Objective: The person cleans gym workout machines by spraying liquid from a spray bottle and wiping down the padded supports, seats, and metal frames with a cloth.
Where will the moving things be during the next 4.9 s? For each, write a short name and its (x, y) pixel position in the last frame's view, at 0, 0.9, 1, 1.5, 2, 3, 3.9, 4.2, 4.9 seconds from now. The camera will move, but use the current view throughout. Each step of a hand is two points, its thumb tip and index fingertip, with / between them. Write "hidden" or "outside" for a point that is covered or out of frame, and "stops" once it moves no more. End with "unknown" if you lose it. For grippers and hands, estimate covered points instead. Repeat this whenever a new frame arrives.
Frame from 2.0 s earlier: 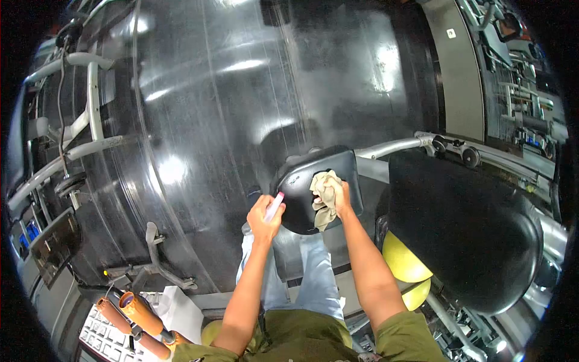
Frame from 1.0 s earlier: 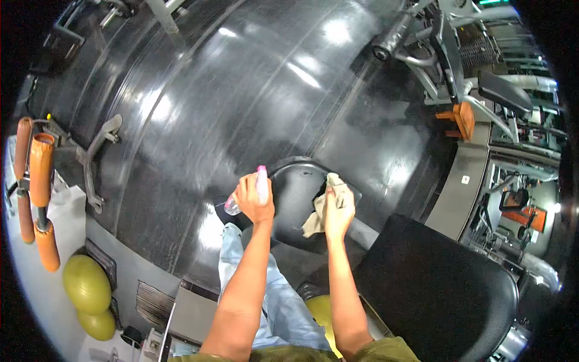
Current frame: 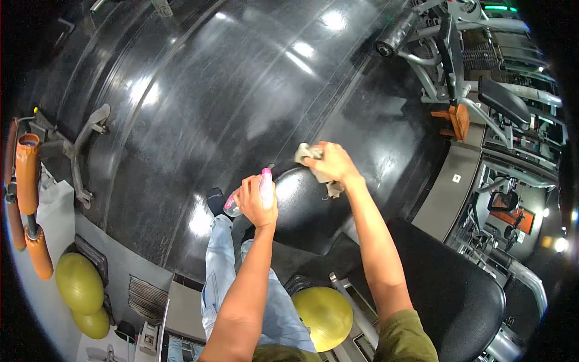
clear spray bottle with pink nozzle: (249, 196) (248, 195) (248, 195) (247, 196) (239, 217) (207, 240) (209, 251) (215, 253) (212, 259)
beige cleaning cloth: (317, 166) (317, 172) (303, 181) (293, 194) (297, 190) (276, 184) (290, 199) (288, 231) (286, 221)
left hand: (271, 180)/(263, 175) (268, 177)/(261, 175) (268, 177)/(261, 175) (263, 175)/(257, 174) (250, 203)/(247, 201) (216, 228)/(214, 227) (219, 240)/(216, 239) (226, 243)/(222, 242) (221, 249)/(218, 249)
right hand: (306, 158)/(314, 151) (311, 174)/(315, 163) (297, 188)/(296, 170) (287, 196)/(282, 181) (290, 192)/(289, 178) (268, 197)/(273, 185) (295, 206)/(284, 196) (284, 239)/(280, 223) (264, 230)/(268, 228)

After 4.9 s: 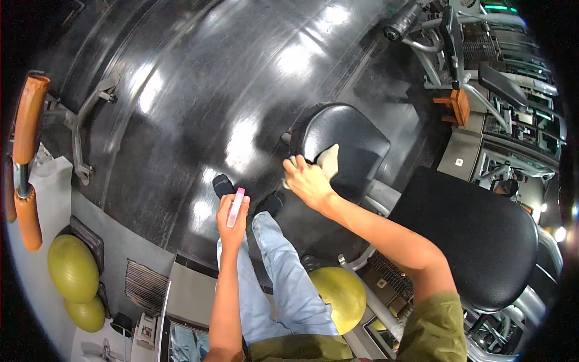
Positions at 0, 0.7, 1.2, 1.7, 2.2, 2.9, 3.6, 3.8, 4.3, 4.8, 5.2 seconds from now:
clear spray bottle with pink nozzle: (234, 210) (228, 203) (272, 176) (295, 150) (294, 155) (290, 159) (294, 162) (296, 163) (318, 157) (316, 155) (313, 157)
beige cleaning cloth: (317, 168) (327, 188) (317, 198) (281, 190) (312, 187) (339, 182) (353, 152) (343, 144) (354, 121) (356, 113) (371, 129)
left hand: (246, 197)/(242, 199) (241, 190)/(237, 192) (293, 164)/(285, 168) (328, 153)/(316, 155) (329, 149)/(319, 155) (322, 146)/(319, 154) (324, 143)/(319, 151) (325, 141)/(320, 148) (340, 124)/(333, 132) (333, 121)/(328, 128) (330, 122)/(326, 129)
right hand: (293, 179)/(297, 177) (318, 199)/(310, 189) (312, 194)/(322, 188) (308, 190)/(304, 194) (305, 187)/(320, 180) (334, 181)/(343, 173) (348, 152)/(356, 142) (338, 153)/(343, 138) (351, 127)/(356, 116) (351, 105)/(353, 109) (368, 122)/(373, 123)

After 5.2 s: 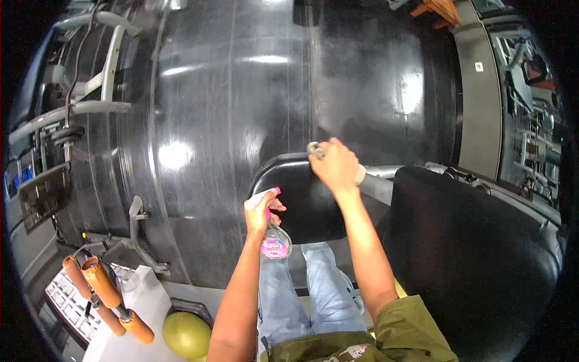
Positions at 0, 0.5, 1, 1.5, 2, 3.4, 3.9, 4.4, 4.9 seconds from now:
beige cleaning cloth: (324, 156) (333, 172) (335, 194) (333, 210) (327, 230) (362, 190) (359, 207) (357, 157) (341, 148)
right hand: (314, 153)/(323, 145) (326, 181)/(332, 162) (326, 200)/(334, 184) (326, 216)/(333, 201) (319, 234)/(327, 222) (358, 181)/(361, 179) (355, 196)/(360, 199) (352, 158)/(352, 149) (336, 150)/(340, 145)

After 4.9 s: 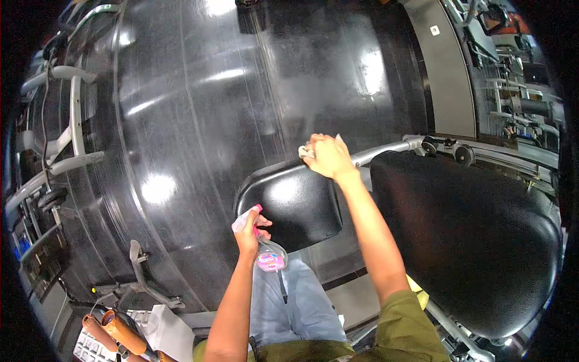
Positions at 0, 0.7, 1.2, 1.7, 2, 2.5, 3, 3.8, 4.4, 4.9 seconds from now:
clear spray bottle with pink nozzle: (265, 246) (269, 244) (302, 318) outside outside outside (451, 348) (447, 347) (424, 356) outside
beige cleaning cloth: (311, 151) (309, 235) outside hidden hidden hidden hidden hidden (503, 331) (431, 294)
left hand: (255, 205)/(260, 206) (259, 206)/(265, 210) (296, 302)/(303, 299) unknown
right hand: (307, 155)/(310, 148) (299, 229)/(298, 219) outside unknown

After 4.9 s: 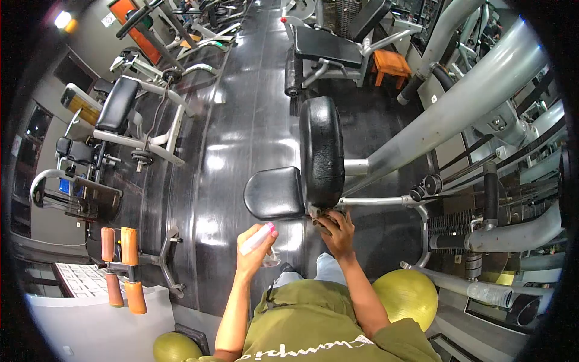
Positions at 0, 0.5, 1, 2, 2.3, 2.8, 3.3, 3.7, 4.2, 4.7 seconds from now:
clear spray bottle with pink nozzle: (264, 247) (265, 258) (267, 252) (269, 260) (273, 264) (292, 265) (281, 263) (261, 225) (272, 159) (258, 181)
beige cleaning cloth: (322, 218) (326, 215) (320, 222) (312, 231) (324, 239) (328, 243) (304, 245) (278, 105) (300, 80) (294, 126)
left hand: (277, 231)/(272, 237) (278, 242)/(273, 248) (278, 235)/(275, 242) (275, 245)/(275, 251) (277, 249)/(277, 254) (295, 249)/(293, 257) (272, 248)/(280, 250) (240, 202)/(262, 208) (280, 119)/(294, 136) (257, 159)/(270, 168)
right hand: (317, 224)/(317, 217) (317, 217)/(320, 214) (311, 221)/(329, 210) (312, 219)/(314, 217) (322, 223)/(321, 222) (321, 223)/(318, 224) (297, 247)/(292, 237) (270, 106)/(269, 103) (297, 83)/(302, 81) (301, 120)/(298, 121)

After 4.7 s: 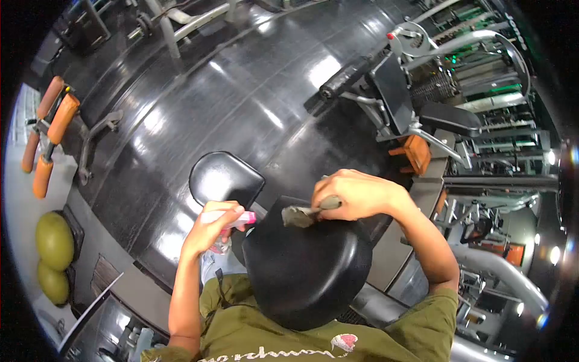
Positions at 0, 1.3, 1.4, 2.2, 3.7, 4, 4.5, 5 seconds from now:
clear spray bottle with pink nozzle: (222, 231) (219, 257) (219, 257) (210, 267) (192, 268) (188, 268) (192, 269) (204, 264)
beige cleaning cloth: (309, 211) (296, 234) (315, 250) (314, 240) (253, 269) (267, 291) (254, 273) (267, 244)
left hand: (240, 206)/(244, 221) (220, 233)/(232, 245) (219, 233)/(233, 242) (206, 244)/(220, 254) (192, 243)/(205, 251) (183, 242)/(198, 249) (185, 245)/(199, 253) (198, 240)/(212, 249)
right hand: (323, 216)/(318, 208) (310, 238)/(305, 226) (337, 257)/(326, 249) (337, 246)/(327, 239) (260, 278)/(262, 263) (279, 298)/(273, 287) (267, 280)/(261, 273) (281, 249)/(277, 243)

